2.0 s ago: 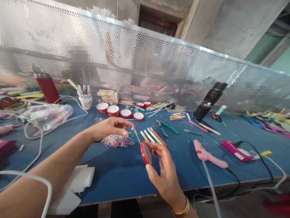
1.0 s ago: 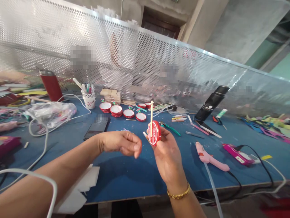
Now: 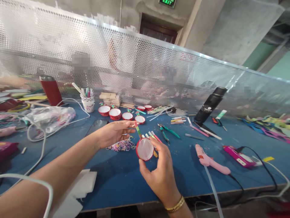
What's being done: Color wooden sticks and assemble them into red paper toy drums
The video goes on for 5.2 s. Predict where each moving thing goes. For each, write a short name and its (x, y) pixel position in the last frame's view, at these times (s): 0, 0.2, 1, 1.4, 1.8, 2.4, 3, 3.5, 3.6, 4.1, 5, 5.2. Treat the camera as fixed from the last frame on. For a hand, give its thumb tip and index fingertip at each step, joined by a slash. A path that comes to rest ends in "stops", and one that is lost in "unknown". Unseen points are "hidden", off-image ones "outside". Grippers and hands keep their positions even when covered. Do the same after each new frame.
red paper drum with colored stick: (145, 149) (145, 149) (144, 150) (144, 150) (146, 148) (142, 149) (149, 125) (142, 116) (141, 116) (140, 118) stops
left hand: (132, 123)/(136, 124) (133, 124)/(136, 125) (133, 125)/(136, 125) (133, 124)/(137, 123) (139, 137)/(139, 140) (138, 146)/(136, 148) (129, 120)/(128, 123) (125, 118)/(125, 121) (126, 119)/(125, 123) (126, 120)/(126, 123) (126, 119)/(125, 122) (125, 114)/(122, 120)
right hand: (144, 158)/(150, 141) (144, 158)/(150, 141) (143, 158)/(149, 141) (143, 158)/(150, 141) (143, 155)/(153, 140) (139, 157)/(149, 141) (146, 132)/(156, 117) (140, 119)/(145, 111) (140, 119)/(144, 111) (138, 122)/(144, 114) (140, 116)/(147, 109) (145, 114)/(145, 113)

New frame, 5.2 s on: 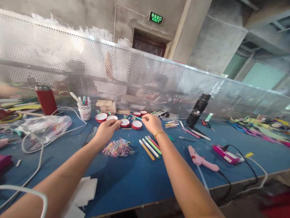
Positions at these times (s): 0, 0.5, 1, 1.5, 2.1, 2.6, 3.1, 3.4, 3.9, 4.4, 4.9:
red paper drum with white face: (143, 113) (143, 113) (143, 113) (143, 113) (143, 113) (143, 113) (142, 113) (142, 113) (122, 127) (129, 141) (130, 144)
short thin wooden stick: (127, 128) (126, 132) (126, 136) (130, 139) stops
left hand: (124, 121)/(122, 126) (111, 113)/(114, 117) (141, 159)/(129, 159) (129, 129)/(128, 136) (128, 140)/(130, 136) (136, 145)/(132, 135) (135, 141)/(134, 135) (134, 138)/(134, 133) (126, 122)/(129, 120) (135, 132)/(135, 133) (136, 135)/(137, 138)
right hand: (142, 120)/(142, 119) (127, 131)/(129, 127) (128, 135)/(131, 132) (154, 128)/(153, 130) (151, 132)/(149, 133) (151, 127)/(149, 129) (138, 115)/(139, 112) (139, 110)/(141, 107) (124, 135)/(124, 135) (146, 113)/(147, 111) (147, 116)/(148, 113)

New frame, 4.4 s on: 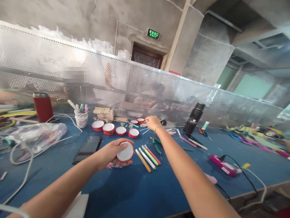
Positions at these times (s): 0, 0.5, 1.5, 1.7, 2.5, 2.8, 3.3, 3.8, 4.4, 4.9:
red paper drum with white face: (125, 151) (126, 154) (127, 154) (127, 153) (125, 149) (119, 138) (116, 134) stops
left hand: (132, 142)/(132, 143) (133, 145)/(134, 148) (133, 145)/(134, 149) (134, 146)/(134, 148) (134, 145)/(132, 143) (125, 133)/(123, 136) (117, 127)/(118, 130) (118, 129)/(118, 127) (116, 130)/(116, 124) (118, 132)/(118, 127)

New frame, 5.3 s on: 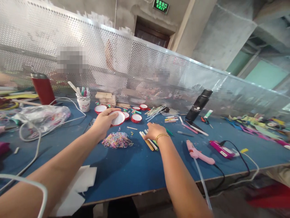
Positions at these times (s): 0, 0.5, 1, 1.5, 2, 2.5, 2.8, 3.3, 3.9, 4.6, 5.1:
red paper drum with white face: (118, 118) (118, 120) (117, 120) (118, 122) (123, 128) (122, 128) (122, 127) (121, 127) (121, 123) (122, 126) (123, 128)
left hand: (120, 114)/(120, 110) (120, 114)/(120, 109) (119, 116)/(121, 111) (123, 120)/(124, 117) (128, 127)/(129, 125) (122, 127)/(122, 129) (120, 126)/(121, 128) (124, 123)/(124, 125) (124, 122)/(122, 114) (124, 122)/(122, 118) (125, 124)/(123, 124)
right hand: (143, 138)/(146, 128) (133, 130)/(131, 130) (132, 131)/(133, 132) (127, 124)/(127, 126) (127, 123)/(126, 125) (126, 125)/(126, 127) (123, 128)/(129, 134) (126, 123)/(122, 119) (122, 134)/(127, 118) (121, 134)/(124, 119) (121, 137)/(123, 122)

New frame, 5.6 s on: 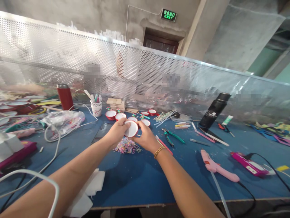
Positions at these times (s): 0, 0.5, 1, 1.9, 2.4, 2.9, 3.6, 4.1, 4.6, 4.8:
right hand: (128, 137)/(132, 126) (129, 133)/(129, 125) (128, 140)/(130, 119) (132, 131)/(132, 125) (128, 143)/(130, 122) (129, 143)/(131, 120) (129, 142)/(132, 120) (128, 142)/(132, 118) (128, 141)/(130, 123) (129, 138)/(132, 128)

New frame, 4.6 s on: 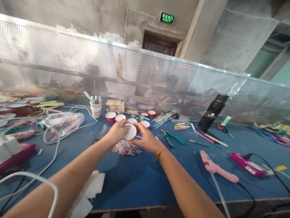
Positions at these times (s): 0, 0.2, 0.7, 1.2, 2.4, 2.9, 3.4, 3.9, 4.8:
red paper drum with white face: (130, 131) (129, 130) (132, 132) (131, 130) (127, 123) stops
left hand: (133, 127)/(131, 127) (132, 125)/(130, 125) (136, 128)/(133, 128) (134, 129)/(132, 127) (131, 121)/(128, 120) (132, 122)/(129, 119) (131, 121)/(128, 120) (129, 121)/(127, 118) (127, 123)/(127, 114)
right hand: (128, 143)/(130, 125) (129, 140)/(132, 129) (137, 126)/(138, 128) (136, 126)/(137, 129) (119, 148)/(119, 144) (130, 143)/(130, 142) (134, 137)/(131, 136) (126, 143)/(125, 140) (133, 140)/(132, 140)

